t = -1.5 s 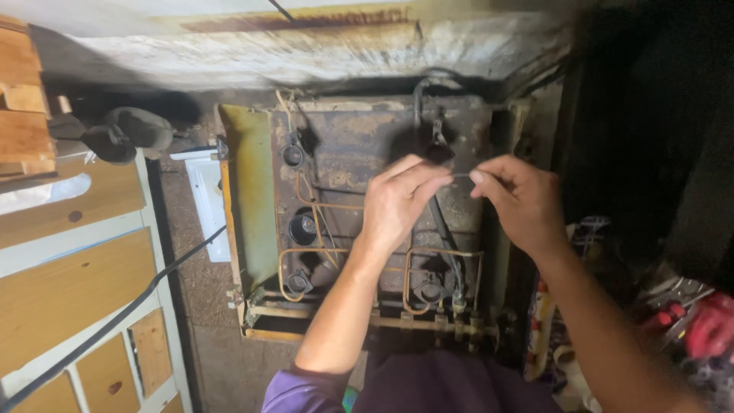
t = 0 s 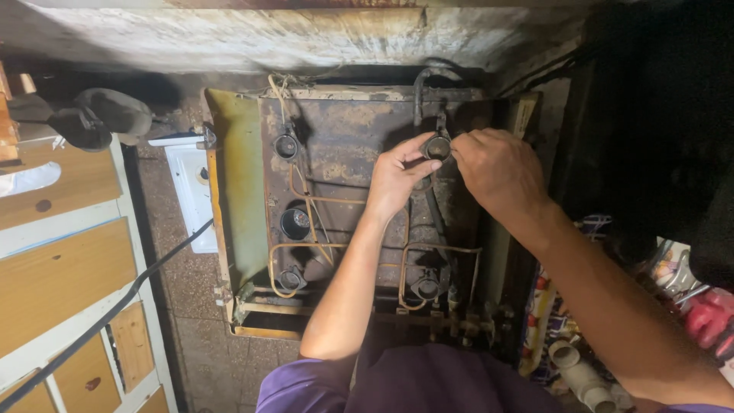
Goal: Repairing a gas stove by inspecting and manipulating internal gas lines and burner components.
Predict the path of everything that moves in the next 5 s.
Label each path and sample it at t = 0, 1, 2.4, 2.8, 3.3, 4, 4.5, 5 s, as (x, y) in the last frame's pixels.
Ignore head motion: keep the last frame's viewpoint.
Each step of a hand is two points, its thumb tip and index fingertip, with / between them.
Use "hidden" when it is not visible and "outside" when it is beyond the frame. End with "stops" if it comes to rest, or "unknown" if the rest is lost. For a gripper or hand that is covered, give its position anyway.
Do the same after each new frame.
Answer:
right hand: (457, 145)/(465, 157) (456, 135)/(473, 156) (452, 141)/(464, 161) (435, 154)/(444, 158) (435, 164)/(450, 166) (440, 155)/(450, 161) (435, 160)/(444, 154) (450, 148)/(469, 161)

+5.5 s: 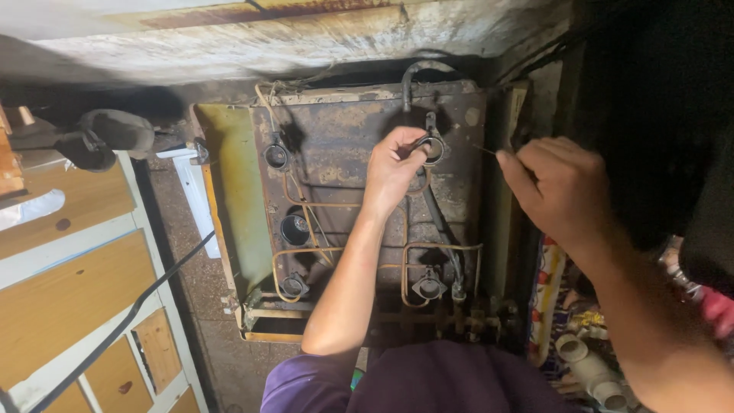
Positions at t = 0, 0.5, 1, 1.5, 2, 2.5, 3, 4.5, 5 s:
thin cleaning wire: (484, 149) (508, 171) (446, 146) (445, 146) hidden hidden hidden (490, 146) hidden
round metal burner cup with bracket: (430, 149) (432, 148) (432, 148) (432, 148) (425, 151) (426, 150) (427, 149) (429, 152) (410, 164)
left hand: (426, 148)/(427, 137) (416, 155)/(430, 133) (415, 155)/(428, 132) (415, 154)/(425, 131) (416, 155)/(424, 132) (412, 154)/(423, 131) (412, 154)/(424, 130) (409, 159)/(425, 134) (405, 160)/(422, 132)
right hand: (501, 151)/(534, 183) (528, 177)/(544, 199) (469, 159)/(458, 149) (460, 156)/(453, 157) (436, 147)/(447, 154) (433, 153)/(448, 152) (435, 163)/(437, 159) (512, 155)/(510, 152) (526, 173)/(522, 163)

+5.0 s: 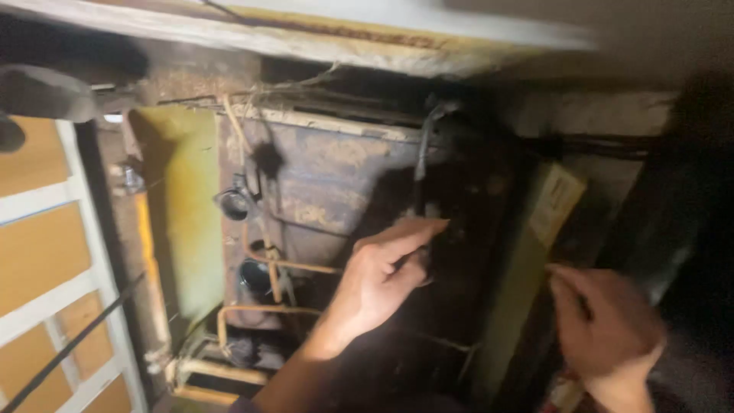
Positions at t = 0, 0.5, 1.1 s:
round metal burner cup with bracket: (422, 266) (418, 271) (447, 235)
left hand: (415, 258)/(446, 226) (411, 252)/(441, 224) (418, 241)/(444, 210)

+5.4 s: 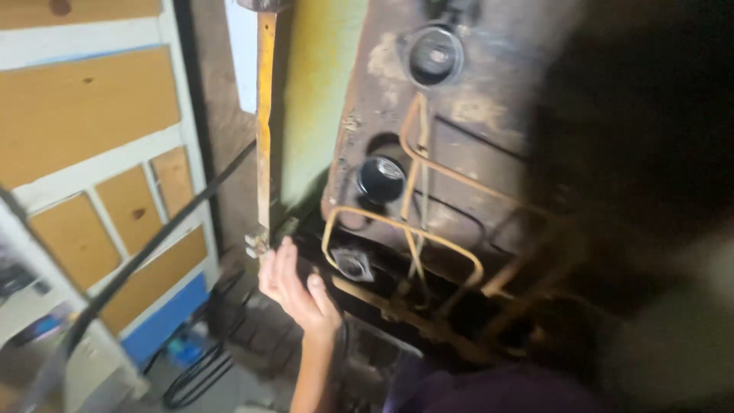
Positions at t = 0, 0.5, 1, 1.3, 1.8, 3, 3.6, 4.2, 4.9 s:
left hand: (315, 281)/(294, 247) (379, 392)/(373, 380) (495, 394)/(487, 387) (496, 392)/(495, 381) (492, 391)/(478, 399) outside (358, 396)/(360, 360) (336, 371)/(337, 346) (348, 356)/(351, 332)

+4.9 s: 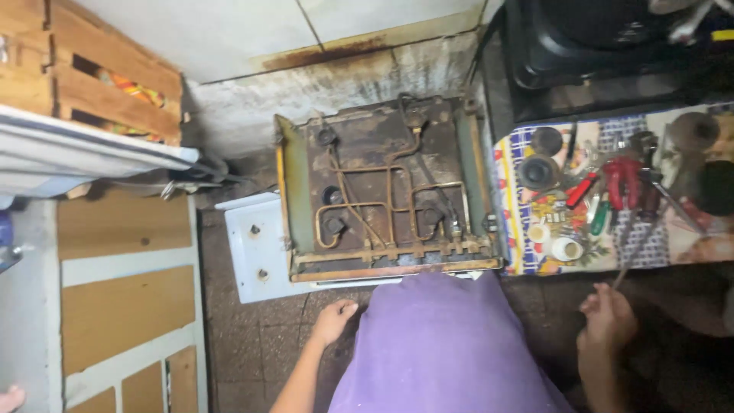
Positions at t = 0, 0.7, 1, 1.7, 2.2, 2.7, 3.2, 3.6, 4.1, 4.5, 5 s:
metal socket wrench: (674, 203) (674, 203) (674, 203) (674, 203) (674, 203) (674, 203) (674, 203) (674, 203) (674, 203) (663, 196) (700, 207)
left hand: (355, 306)/(354, 304) (339, 290)/(340, 282) (317, 258)/(322, 253) (314, 255)/(317, 252) (323, 259)/(328, 260) (323, 256)/(330, 262) (326, 257)/(332, 261) (332, 256)/(337, 260) (360, 257)/(365, 265) (369, 276)/(375, 286) (401, 262)/(402, 267)
right hand: (603, 284)/(597, 286) (437, 325)/(422, 304) (421, 323)/(410, 312) (418, 315)/(412, 306) (420, 314)/(409, 302) (432, 314)/(418, 300) (441, 304)/(434, 289) (560, 271)/(556, 258) (668, 223)/(669, 213) (636, 174)/(647, 158) (692, 190)/(690, 176)

